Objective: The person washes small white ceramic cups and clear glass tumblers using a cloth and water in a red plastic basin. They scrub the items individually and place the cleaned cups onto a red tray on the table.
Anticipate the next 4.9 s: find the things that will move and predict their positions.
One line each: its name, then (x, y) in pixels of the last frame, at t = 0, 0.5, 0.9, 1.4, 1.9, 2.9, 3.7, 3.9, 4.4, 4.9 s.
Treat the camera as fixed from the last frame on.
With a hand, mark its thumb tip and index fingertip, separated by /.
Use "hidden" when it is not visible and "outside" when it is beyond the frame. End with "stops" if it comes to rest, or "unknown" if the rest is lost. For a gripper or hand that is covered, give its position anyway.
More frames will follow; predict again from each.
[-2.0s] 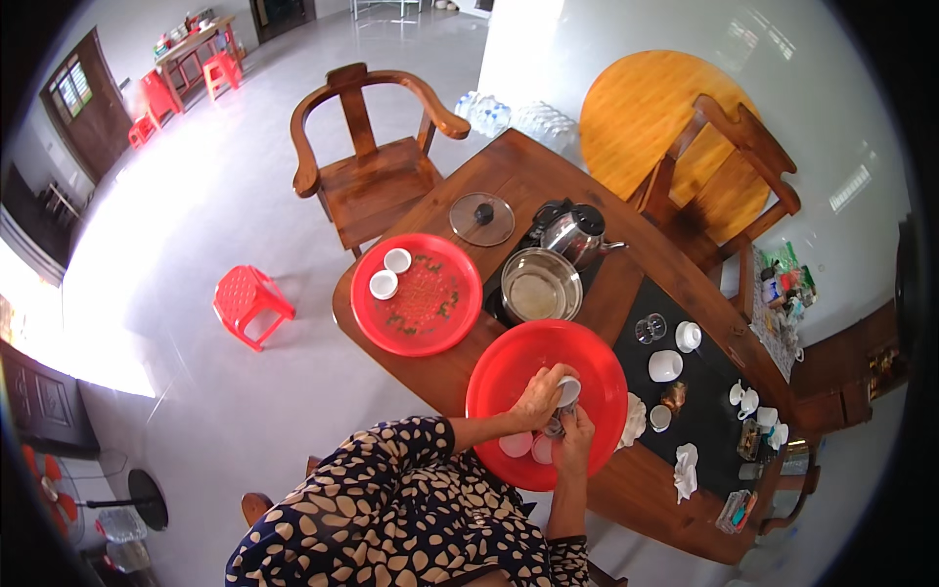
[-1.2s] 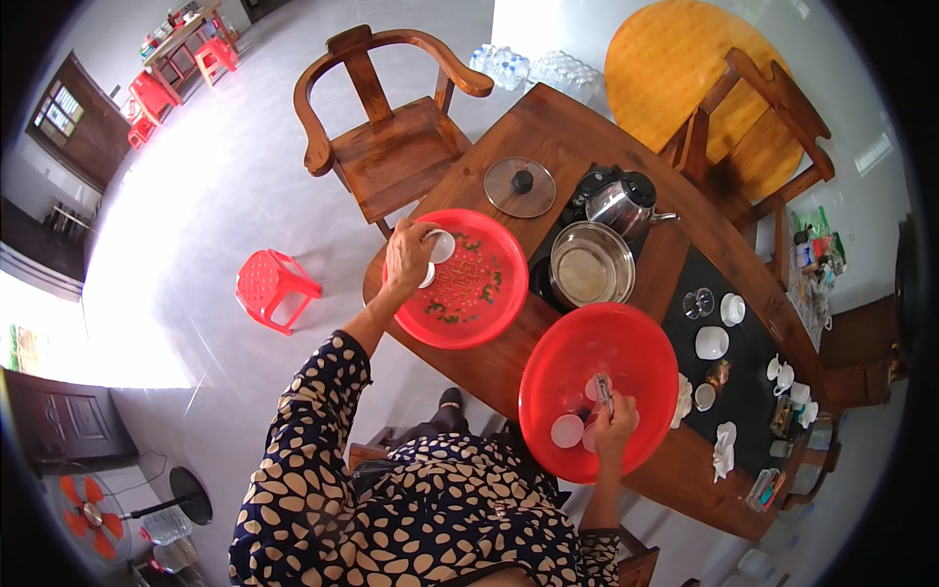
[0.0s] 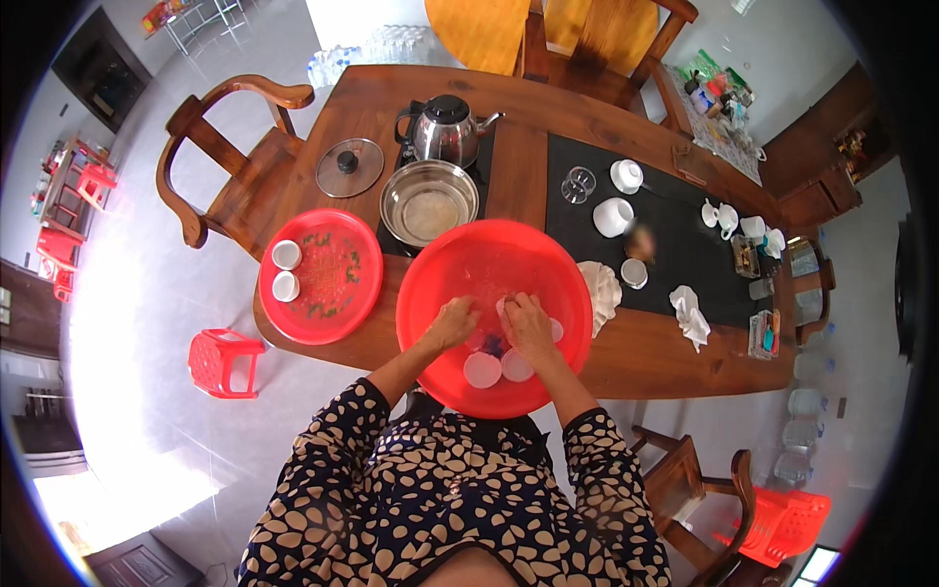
grey dishcloth: (503, 326) (506, 319) (495, 319) (481, 313) (492, 319) (489, 274) (506, 309) (501, 316) (516, 333) (503, 328)
small white ceramic cup: (506, 307) (486, 314) (460, 303) (476, 307) (479, 314) (487, 312) (493, 289) (483, 292) (510, 295) (326, 274)
left hand: (478, 314)/(476, 297) (474, 292)/(492, 316) (444, 278)/(464, 295) (464, 283)/(485, 300) (468, 288)/(471, 293) (494, 303)/(510, 298) (497, 286)/(498, 280) (489, 290)/(491, 290) (506, 291)/(499, 287) (316, 272)/(311, 273)
right hand: (504, 313)/(507, 304) (501, 325)/(497, 319) (497, 327)/(497, 313) (481, 319)/(469, 301) (489, 324)/(481, 317) (497, 275)/(492, 262) (505, 318)/(501, 306) (511, 317)/(506, 307) stops

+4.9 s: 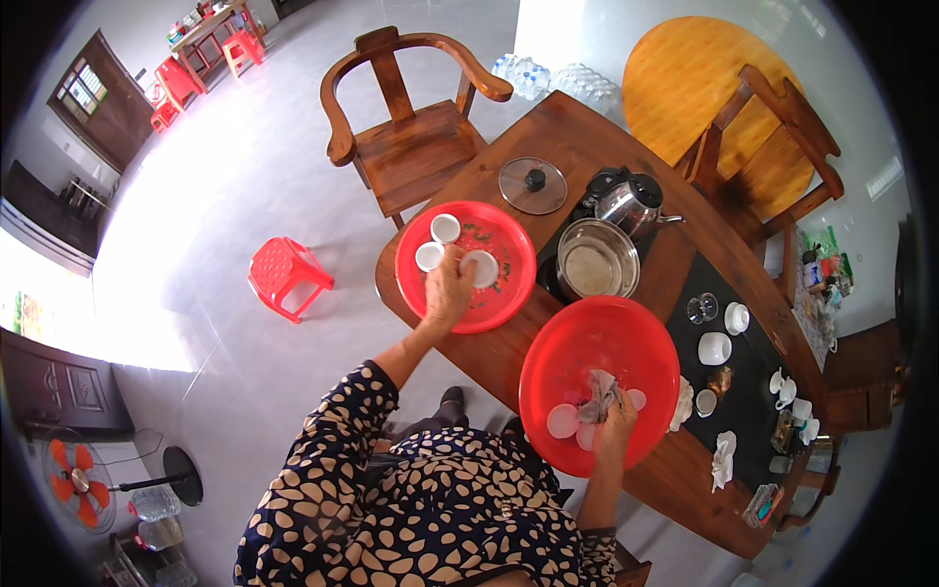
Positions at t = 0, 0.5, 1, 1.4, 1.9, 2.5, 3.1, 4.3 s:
grey dishcloth: (599, 396) (603, 393) (607, 393) (604, 398) (626, 400) (586, 390) (579, 366) hidden
small white ceramic cup: (478, 269) (435, 261) (432, 263) (457, 291) (452, 280) stops
small white ceramic cup: (563, 421) (563, 421) (563, 421) (563, 421) (563, 421) (562, 401) (569, 378) (564, 355)
left hand: (471, 261)/(463, 259) (428, 254)/(419, 255) (430, 258)/(418, 254) (456, 279)/(440, 269) (545, 380)/(549, 371) (559, 390)/(564, 379) (573, 359)/(587, 360) (560, 335)/(572, 345)
right hand: (613, 393)/(606, 379) (617, 392)/(612, 381) (619, 393)/(614, 383) (619, 397)/(618, 383) (624, 411)/(636, 399) (587, 401)/(592, 389) (583, 386)/(592, 368) (564, 400)/(572, 388)

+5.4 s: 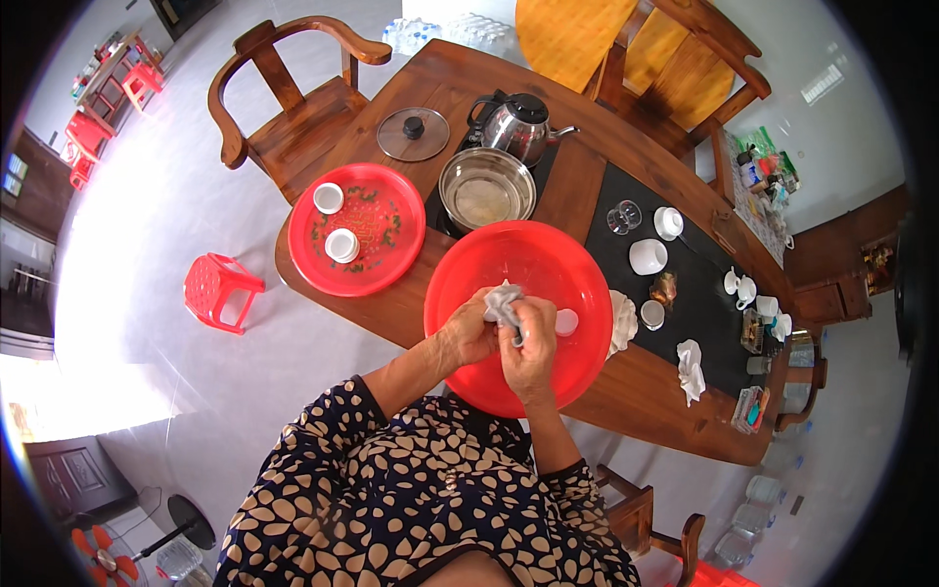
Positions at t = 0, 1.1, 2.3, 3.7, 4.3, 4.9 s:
grey dishcloth: (503, 307) (502, 305) (511, 298) (517, 325) (508, 337) (508, 342)
small white ceramic cup: (494, 305) (501, 286) (505, 302) (524, 281) (403, 252) (328, 199)
left hand: (503, 286)/(516, 294) (487, 288)/(500, 289) (502, 302)/(511, 295) (516, 290)/(522, 290) (396, 285)/(405, 265) (326, 225)/(333, 210)
right hand: (506, 323)/(512, 303) (503, 316)/(509, 292) (512, 319)/(516, 290) (528, 309)/(518, 306) (507, 334)/(502, 325) (507, 341)/(505, 329)

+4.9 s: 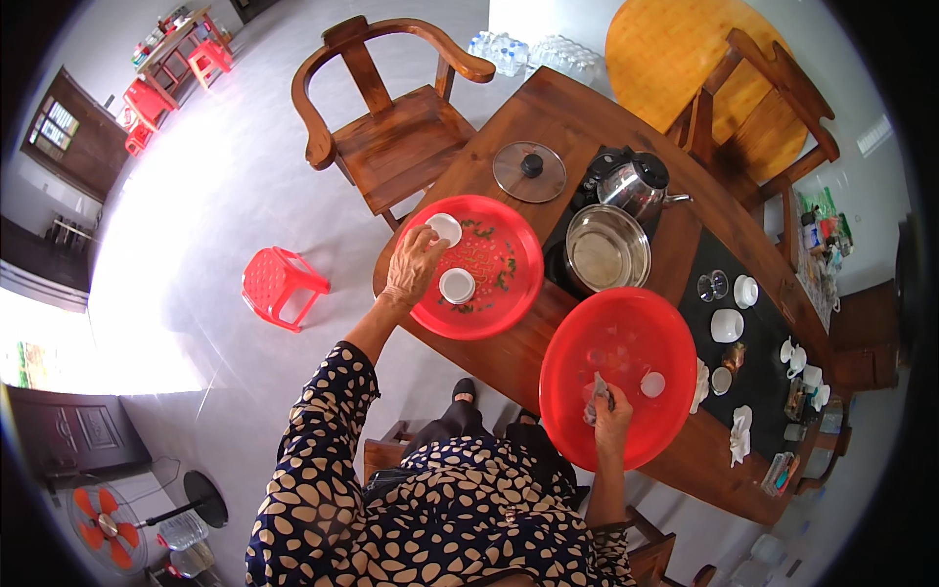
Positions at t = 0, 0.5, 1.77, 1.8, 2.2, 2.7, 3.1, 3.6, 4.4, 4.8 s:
grey dishcloth: (599, 396) (596, 399) (647, 388) (648, 390) (647, 399) (605, 396) (603, 405) (593, 414) stops
small white ceramic cup: (442, 230) (448, 229) (436, 257) stops
small white ceramic cup: hidden hidden (616, 423) (616, 423) (599, 407) (605, 384) (603, 383) (589, 393) stops
left hand: (435, 257)/(446, 243) (442, 250)/(460, 218) (589, 413)/(602, 393) (594, 420)/(605, 399) (595, 412)/(594, 397) (600, 406)/(606, 373) (598, 378)/(602, 367) (590, 384)/(595, 373) (590, 378)/(593, 371) (597, 385)/(601, 386)
right hand: (598, 395)/(597, 384) (601, 396)/(599, 392) (645, 398)/(653, 385) (647, 400)/(655, 387) (642, 407)/(653, 394) (609, 405)/(614, 391) (603, 410)/(610, 393) (590, 413)/(589, 400) (588, 414)/(588, 404) (594, 415)/(596, 405)

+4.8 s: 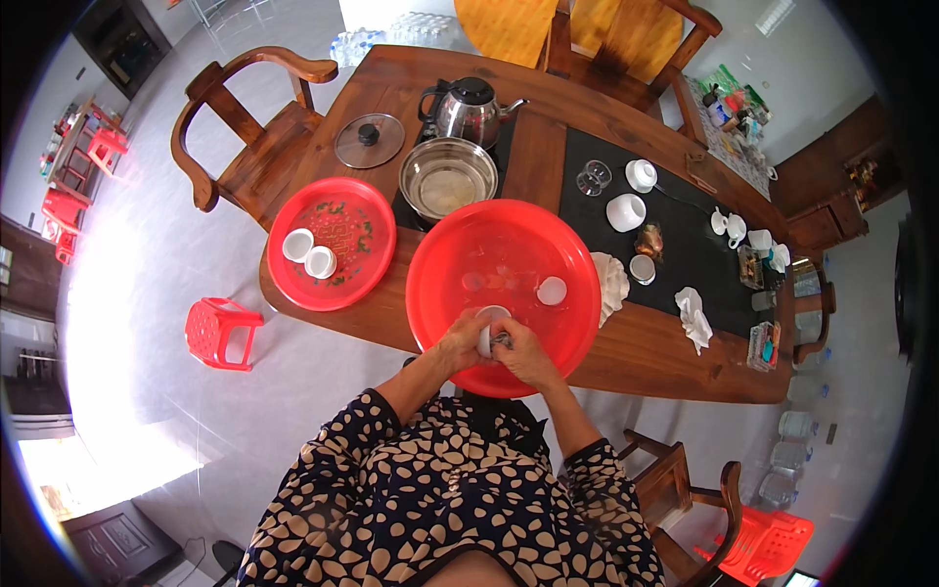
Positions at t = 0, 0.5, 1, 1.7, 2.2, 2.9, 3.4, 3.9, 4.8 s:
grey dishcloth: (500, 342) (500, 334) (508, 328) (496, 311) (486, 296) (493, 289) (498, 344) (485, 286) (505, 334)
small white ceramic cup: (490, 327) (488, 317) (486, 314) (480, 307) (479, 307) (481, 288) (472, 295) (486, 279) (474, 291)
left hand: (496, 313)/(504, 314) (483, 302)/(497, 307) (484, 320)/(485, 305) (475, 303)/(484, 298) (477, 297)/(493, 282) (480, 288)/(493, 280) (461, 280)/(475, 276) (467, 269)/(495, 271) (472, 286)/(478, 283)
right hand: (500, 344)/(498, 333) (495, 341)/(496, 325) (525, 328)/(524, 320) (511, 323)/(512, 314) (493, 310)/(496, 290) (493, 298)/(494, 292) (505, 348)/(506, 339) (482, 300)/(482, 287) (514, 339)/(511, 322)

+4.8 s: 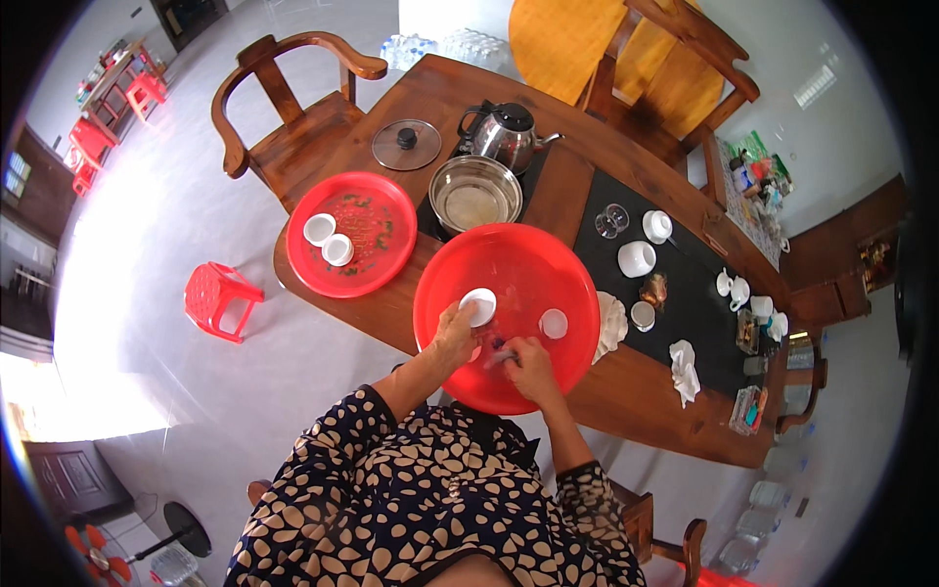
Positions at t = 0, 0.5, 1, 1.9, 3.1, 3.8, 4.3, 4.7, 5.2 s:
grey dishcloth: (500, 354) (507, 299) (520, 325) (511, 352) (501, 343) (526, 336) (511, 322) (516, 291) (505, 295)
small white ceramic cup: (478, 307) (500, 315) (497, 310) (397, 283) (315, 228) stops
small white ceramic cup: (472, 352) (472, 352) (472, 352) (472, 352) (472, 352) (473, 339) (490, 316) (504, 309) (498, 314)
left hand: (477, 302)/(484, 300) (509, 305)/(520, 311) (488, 306)/(486, 310) (388, 285)/(378, 277) (361, 262)/(349, 250) (463, 350)/(466, 339) (491, 322)/(491, 315) (497, 312)/(498, 308) (486, 310)/(491, 312)
right hand: (508, 360)/(508, 344) (519, 300)/(519, 283) (517, 326)/(515, 322) (525, 358)/(526, 345) (510, 352)/(514, 337) (532, 337)/(530, 319) (516, 335)/(512, 312) (521, 302)/(516, 281) (517, 303)/(510, 285)

